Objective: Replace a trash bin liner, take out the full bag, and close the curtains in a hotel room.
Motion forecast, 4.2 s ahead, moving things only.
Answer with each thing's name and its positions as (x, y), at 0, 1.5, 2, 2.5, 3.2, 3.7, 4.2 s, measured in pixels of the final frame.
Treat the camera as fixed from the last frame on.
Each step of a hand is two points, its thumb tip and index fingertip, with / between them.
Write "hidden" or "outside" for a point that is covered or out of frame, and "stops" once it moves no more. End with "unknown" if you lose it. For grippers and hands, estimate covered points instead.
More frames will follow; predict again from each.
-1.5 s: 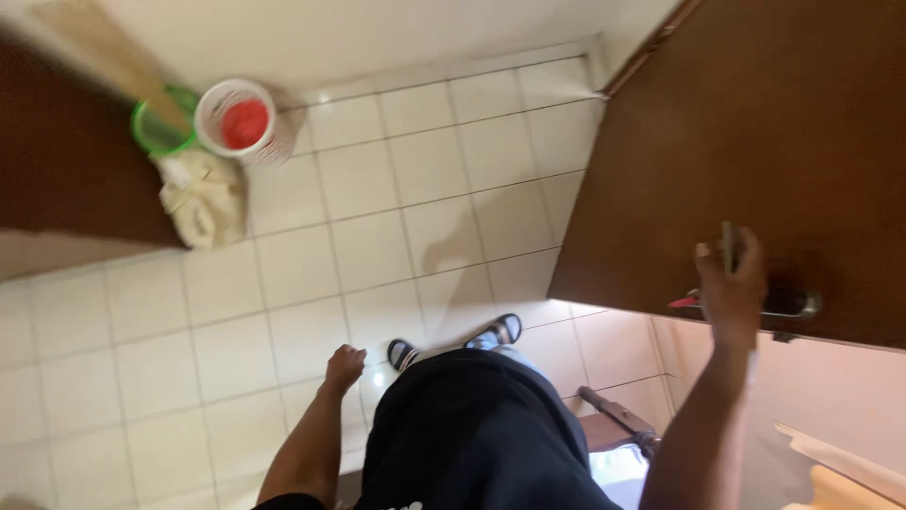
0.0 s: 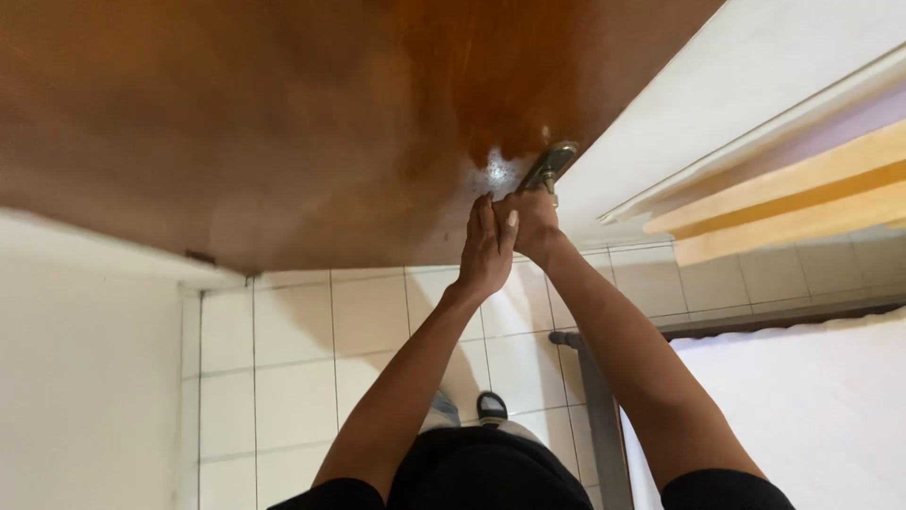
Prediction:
brown wooden door: (340, 120) (384, 88) (229, 447) stops
left hand: (514, 215)/(487, 194) (519, 255)/(460, 224) outside outside outside outside outside
right hand: (507, 226)/(514, 227) (499, 174)/(507, 168) (411, 293)/(418, 281) outside outside outside outside

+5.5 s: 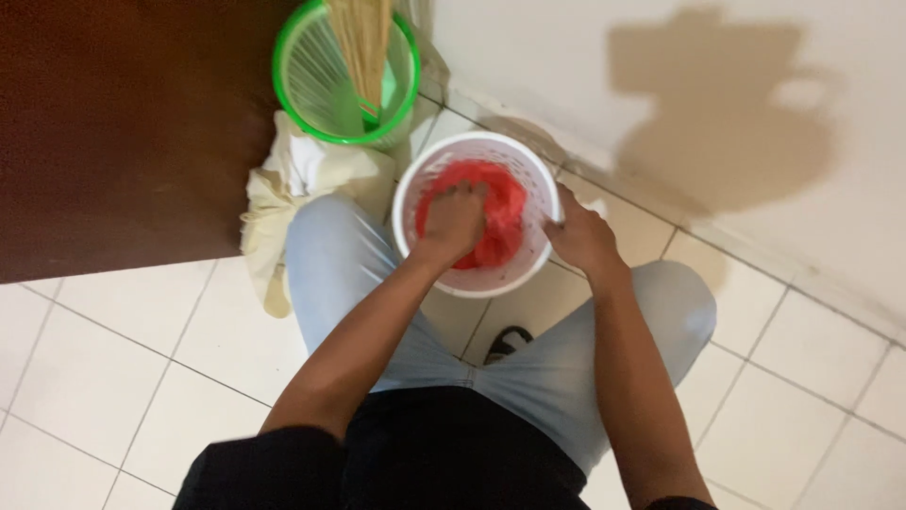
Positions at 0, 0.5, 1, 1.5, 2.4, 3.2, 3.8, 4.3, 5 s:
red plastic bin liner: (478, 210) (470, 211) (462, 204) (488, 205) (475, 208) (485, 215) (467, 213) (470, 186) (478, 187)
left hand: (474, 213)/(476, 196) (501, 248)/(480, 247) (428, 196)/(420, 174) (479, 248)/(482, 234) (394, 210)/(397, 200) (495, 209)/(484, 206) (415, 204)/(414, 189) (402, 160)/(406, 150) (407, 217)/(396, 164)
right hand: (546, 224)/(557, 182) (551, 221)/(563, 198) (522, 174)/(527, 165) (532, 181)/(518, 168) (551, 163)/(545, 162) (531, 170)/(512, 170) (525, 176)/(531, 174) (555, 164)/(535, 142) (556, 179)/(557, 183)

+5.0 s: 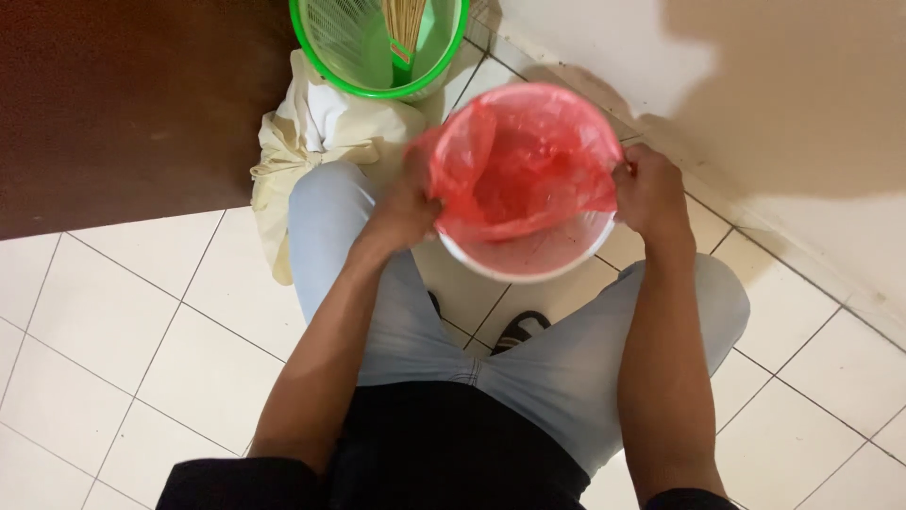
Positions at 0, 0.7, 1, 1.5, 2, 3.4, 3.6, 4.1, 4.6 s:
white plastic trash bin: (525, 184) (523, 126) (525, 122) (525, 119) (524, 113) (521, 115) (522, 117) (521, 123) (528, 126)
red plastic bin liner: (521, 164) (521, 110) (522, 105) (523, 109) (523, 103) (519, 112) (521, 118) (520, 124) (527, 127)
left hand: (437, 196)/(430, 132) (443, 166)/(433, 137) (443, 150)/(429, 136) (457, 178)/(429, 135) (459, 180)/(422, 139) (455, 198)/(478, 207) (456, 204)/(467, 203) (487, 224)/(483, 233) (499, 229)/(502, 228)
right hand: (616, 166)/(615, 169) (609, 168)/(610, 131) (604, 163)/(611, 150) (596, 168)/(630, 140) (548, 192)/(555, 155) (532, 227)/(536, 218) (534, 233)/(536, 224) (551, 215)/(561, 220) (571, 220)/(566, 214)

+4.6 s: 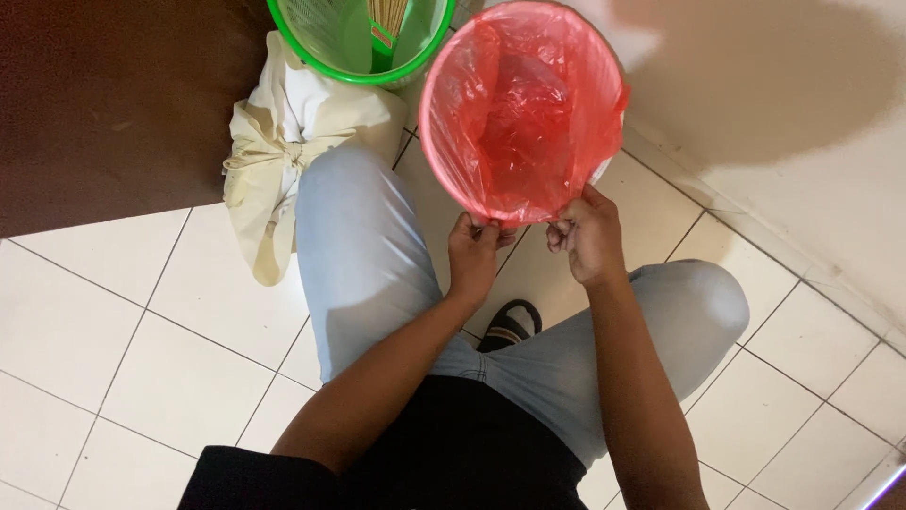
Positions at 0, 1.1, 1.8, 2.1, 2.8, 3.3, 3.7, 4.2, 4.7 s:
left hand: (496, 218)/(498, 217) (499, 216)/(497, 220) (472, 199)/(469, 200) (461, 190)/(456, 192) (440, 114)/(430, 68) (482, 129)/(481, 95) (470, 158)/(456, 138) (515, 231)/(504, 184) (488, 239)/(469, 219)
right hand: (569, 206)/(564, 200) (581, 200)/(577, 200) (635, 126)/(638, 131) (612, 158)/(607, 157) (604, 152)/(624, 111) (564, 156)/(588, 132) (556, 158)/(573, 138) (533, 212)/(538, 177) (553, 221)/(538, 208)

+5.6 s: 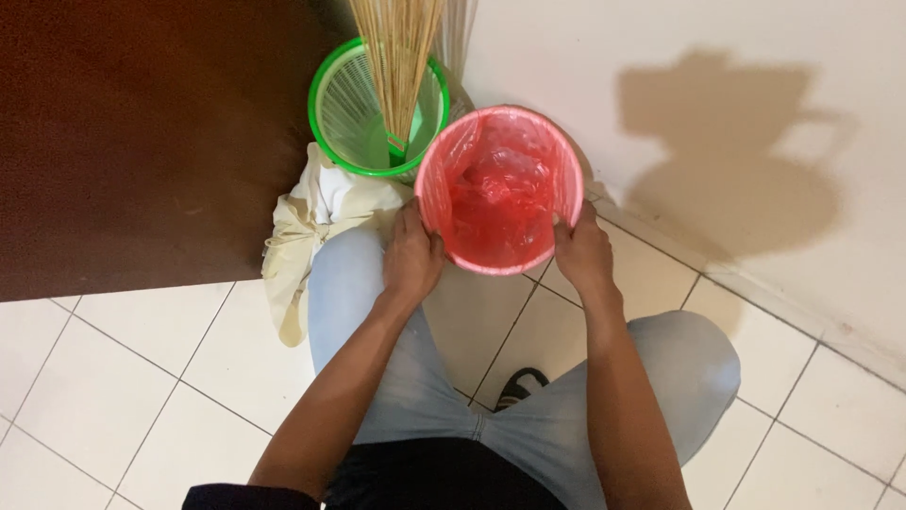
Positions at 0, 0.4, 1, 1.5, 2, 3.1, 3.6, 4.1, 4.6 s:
left hand: (436, 235)/(415, 199) (424, 259)/(390, 217) (420, 416)/(405, 391) outside outside outside outside outside unknown
right hand: (560, 220)/(574, 205) (514, 223)/(539, 186) (448, 423)/(447, 394) (641, 466)/(653, 449) (630, 381)/(612, 355) outside outside outside outside

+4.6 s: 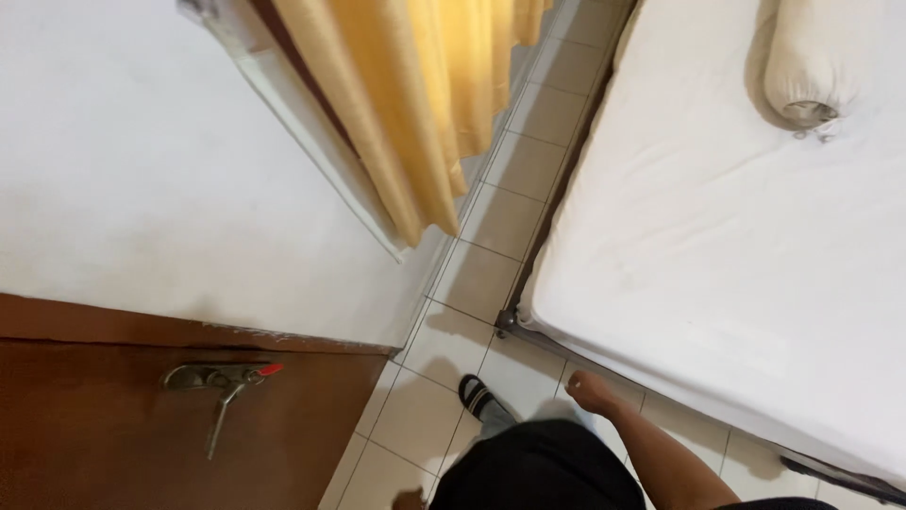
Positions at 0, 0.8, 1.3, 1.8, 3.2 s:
right hand: (565, 385)/(570, 385) (560, 347)/(561, 358) (574, 275)/(573, 280) (554, 332)/(552, 339) (643, 45)/(641, 55)

